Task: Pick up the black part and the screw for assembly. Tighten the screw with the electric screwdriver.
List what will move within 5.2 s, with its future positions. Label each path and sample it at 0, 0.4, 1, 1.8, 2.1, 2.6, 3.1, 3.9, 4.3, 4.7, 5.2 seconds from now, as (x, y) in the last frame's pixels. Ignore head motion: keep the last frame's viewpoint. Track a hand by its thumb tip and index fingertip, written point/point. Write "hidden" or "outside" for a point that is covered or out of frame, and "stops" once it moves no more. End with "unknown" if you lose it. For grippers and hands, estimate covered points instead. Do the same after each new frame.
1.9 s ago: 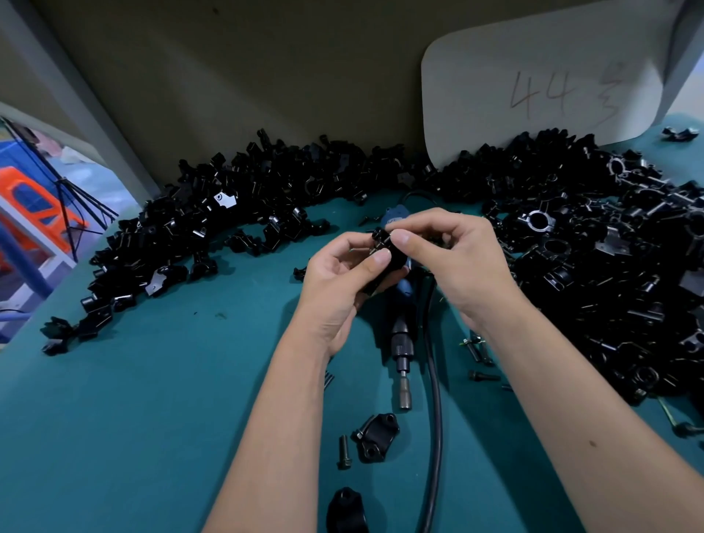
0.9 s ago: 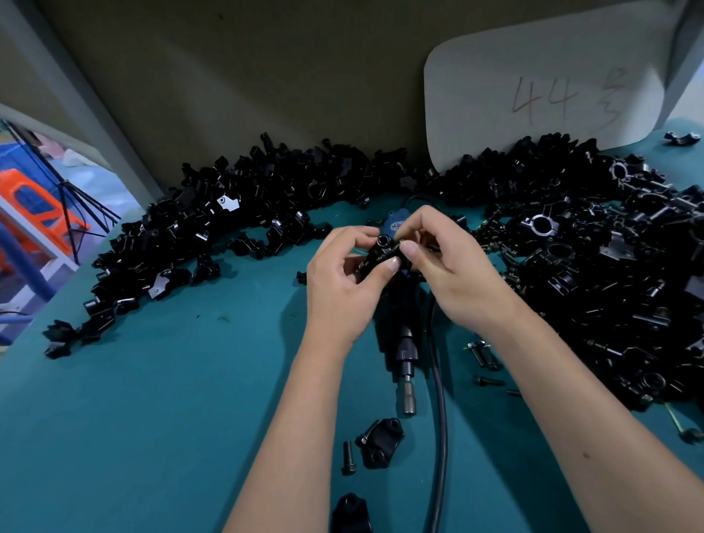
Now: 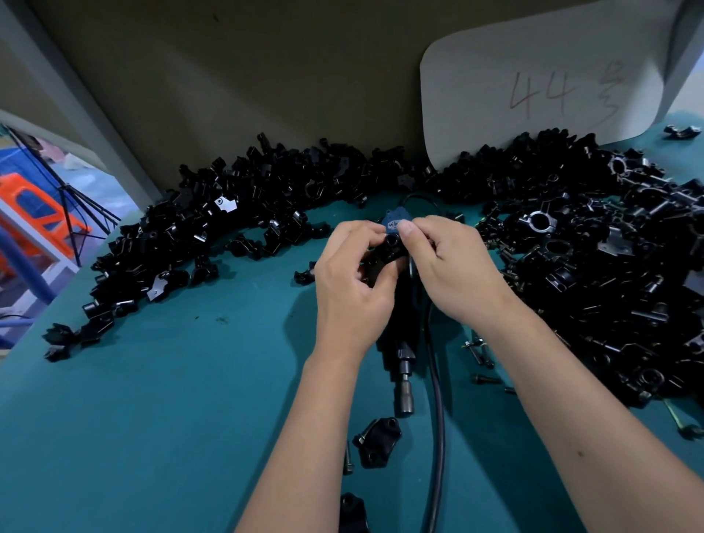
blue electric screwdriver: (404, 308) (404, 308) (404, 308) (404, 308) (398, 298) (449, 254) (529, 199) (528, 208) (525, 205) stops
black clamp assembly: (382, 255) (379, 252) (391, 259) (392, 257) (334, 267) (332, 275) (360, 304) (376, 311) stops
left hand: (396, 255)/(388, 241) (389, 256)/(380, 245) (402, 262)/(395, 251) (408, 263)/(394, 255) (331, 249)/(332, 252) (327, 247)/(337, 266) (366, 288)/(363, 289) (384, 300)/(377, 300) (384, 299)/(378, 297) (384, 300)/(378, 297) (387, 301)/(391, 300)
right hand: (403, 222)/(418, 260) (402, 246)/(394, 243) (414, 223)/(421, 256) (401, 215)/(429, 269) (381, 259)/(422, 246) (431, 222)/(435, 223) (537, 129)/(515, 164) (531, 149)/(536, 168) (522, 151)/(530, 168) stops

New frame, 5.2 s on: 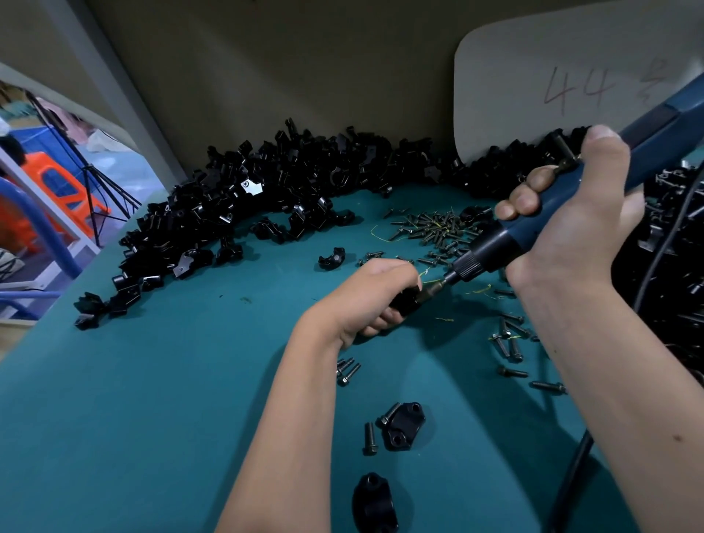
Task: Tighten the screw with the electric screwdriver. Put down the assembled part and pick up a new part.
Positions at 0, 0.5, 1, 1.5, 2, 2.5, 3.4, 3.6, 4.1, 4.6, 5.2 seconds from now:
blue electric screwdriver: (565, 198) hidden hidden hidden hidden hidden hidden hidden hidden hidden (420, 286)
black clamp assembly: (405, 300) hidden hidden hidden hidden hidden hidden hidden hidden hidden (348, 254)

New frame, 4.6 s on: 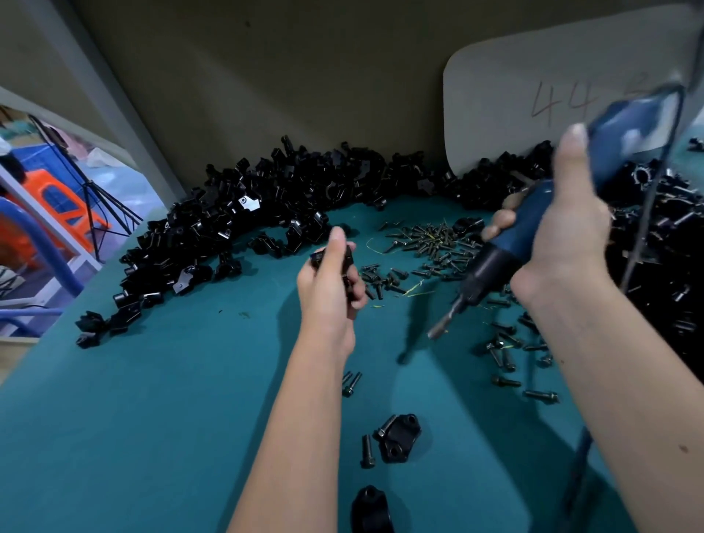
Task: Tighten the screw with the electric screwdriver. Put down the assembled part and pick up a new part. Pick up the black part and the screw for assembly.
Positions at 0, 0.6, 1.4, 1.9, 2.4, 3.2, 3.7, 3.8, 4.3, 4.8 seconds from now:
blue electric screwdriver: hidden (414, 298) (426, 318) stops
black clamp assembly: hidden (343, 268) (401, 247) hidden hidden hidden hidden hidden hidden hidden
black clamp body: hidden hidden hidden hidden hidden hidden hidden (333, 228) (386, 249) (391, 255)
black clamp cap: hidden hidden hidden hidden hidden hidden (398, 227) (398, 227) (434, 214) (447, 213)

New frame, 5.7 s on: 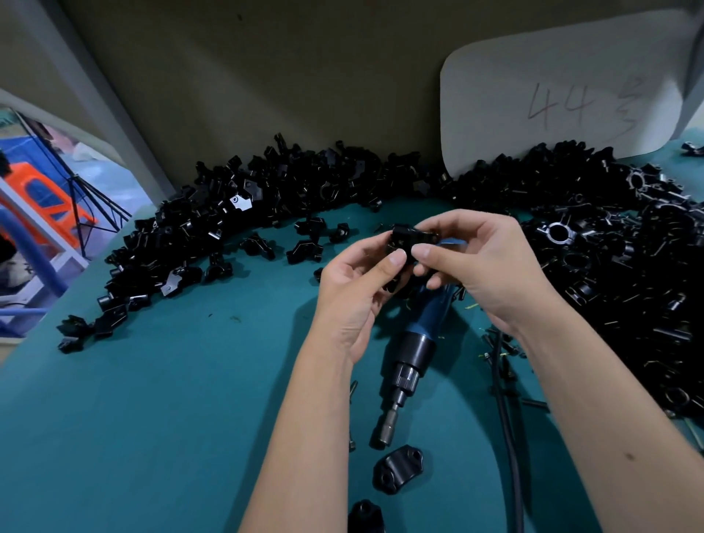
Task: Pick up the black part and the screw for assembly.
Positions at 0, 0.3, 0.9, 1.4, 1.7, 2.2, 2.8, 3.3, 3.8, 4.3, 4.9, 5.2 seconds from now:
black clamp body: (396, 262) (398, 260) (404, 260) (419, 266) (426, 270) (399, 263) (396, 264) (404, 259) (403, 260) (404, 260) (404, 265) (402, 267)
black clamp cap: (414, 238) (406, 233) (414, 240) (428, 245) (437, 248) (404, 246) (401, 247) (411, 245) (406, 247) (408, 247) (408, 250) (404, 251)
dark hex screw: hidden hidden hidden hidden hidden hidden hidden (432, 237) (401, 237) (401, 236) (401, 240) (397, 246)
left hand: (405, 259)/(401, 236) (404, 255)/(404, 240) (413, 253)/(410, 238) (425, 255)/(427, 245) (430, 253)/(429, 248) (405, 242)/(407, 245) (399, 243)/(399, 244) (405, 256)/(399, 247) (409, 259)/(402, 246) (406, 259)/(403, 251) stops
right hand: (416, 251)/(417, 231) (415, 227)/(413, 225) (426, 240)/(422, 240) (437, 245)/(436, 250) (456, 240)/(458, 258) (482, 337)/(488, 321) (500, 330)/(494, 327) (435, 228)/(433, 220) (402, 219)/(425, 240) (403, 220)/(429, 238) (405, 224)/(432, 243) (398, 234)/(427, 247)

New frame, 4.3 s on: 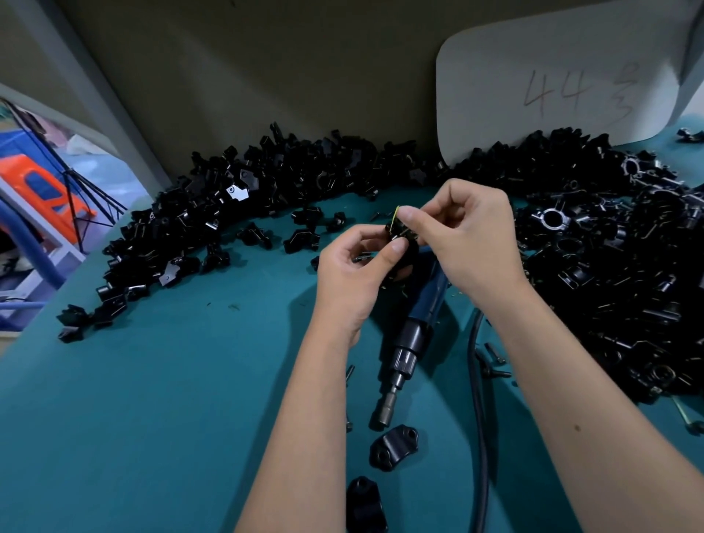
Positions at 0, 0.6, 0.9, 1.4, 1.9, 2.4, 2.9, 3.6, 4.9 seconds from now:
black clamp body: (399, 246) (399, 251) (398, 252) (379, 254) (371, 246) (379, 248) (389, 244) (327, 234) (363, 263)
black clamp cap: (403, 233) (403, 236) (399, 237) (384, 234) (376, 239) (383, 240) (392, 236) (330, 228) (371, 241)
dark hex screw: (396, 222) (396, 226) (392, 232) (382, 223) (376, 232) (381, 236) (391, 229) hidden (361, 234)
left hand: (401, 245)/(398, 236) (399, 245)/(398, 241) (402, 246)/(400, 241) (376, 236)/(381, 232) (393, 258)/(380, 238) (393, 264)/(394, 251) (408, 264)/(390, 244) (355, 237)/(338, 231) (380, 259)/(382, 256)
right hand: (398, 205)/(423, 224) (400, 210)/(427, 228) (392, 219)/(422, 233) (389, 232)/(385, 222) (386, 234)/(374, 222) (392, 244)/(382, 213) (398, 243)/(401, 213) (399, 242)/(389, 237) (389, 235)/(391, 227)

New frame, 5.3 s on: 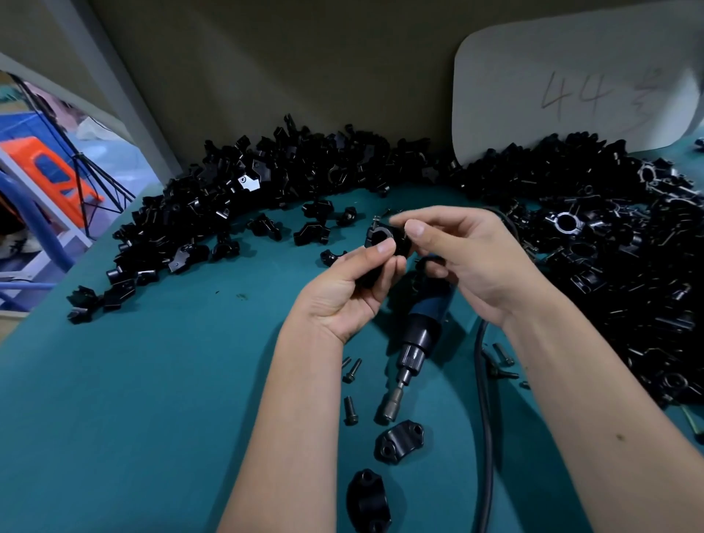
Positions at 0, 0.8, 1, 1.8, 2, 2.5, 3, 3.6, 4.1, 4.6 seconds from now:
black clamp body: (380, 255) (376, 251) (376, 250) (382, 243) (378, 240) (381, 236) (387, 233) (388, 241) (392, 241) (396, 242)
black clamp cap: (386, 231) (386, 226) (386, 226) (387, 221) (385, 216) (388, 215) (394, 213) (395, 229) (396, 226) (403, 224)
dark hex screw: (375, 222) (375, 216) (376, 216) (379, 211) (372, 206) (374, 203) (381, 204) hidden hidden hidden
dark hex screw: (400, 227) (402, 223) (403, 225) (402, 219) (400, 213) (405, 209) (409, 209) hidden hidden hidden
left hand: (394, 250)/(394, 248) (394, 245)/(391, 242) (392, 246)/(397, 244) (402, 237)/(392, 236) (394, 234)/(376, 239) (398, 231)/(383, 237) (403, 226)/(397, 211) (355, 201)/(386, 222) (360, 198)/(399, 220) (394, 233)/(401, 225)
right hand: (403, 230)/(396, 225) (406, 219)/(407, 227) (406, 226)/(395, 225) (403, 202)/(423, 225) (405, 211)/(396, 210) (408, 202)/(403, 209) (412, 201)/(413, 210) (396, 237)/(397, 205) (401, 227)/(394, 206) (415, 214)/(412, 195)

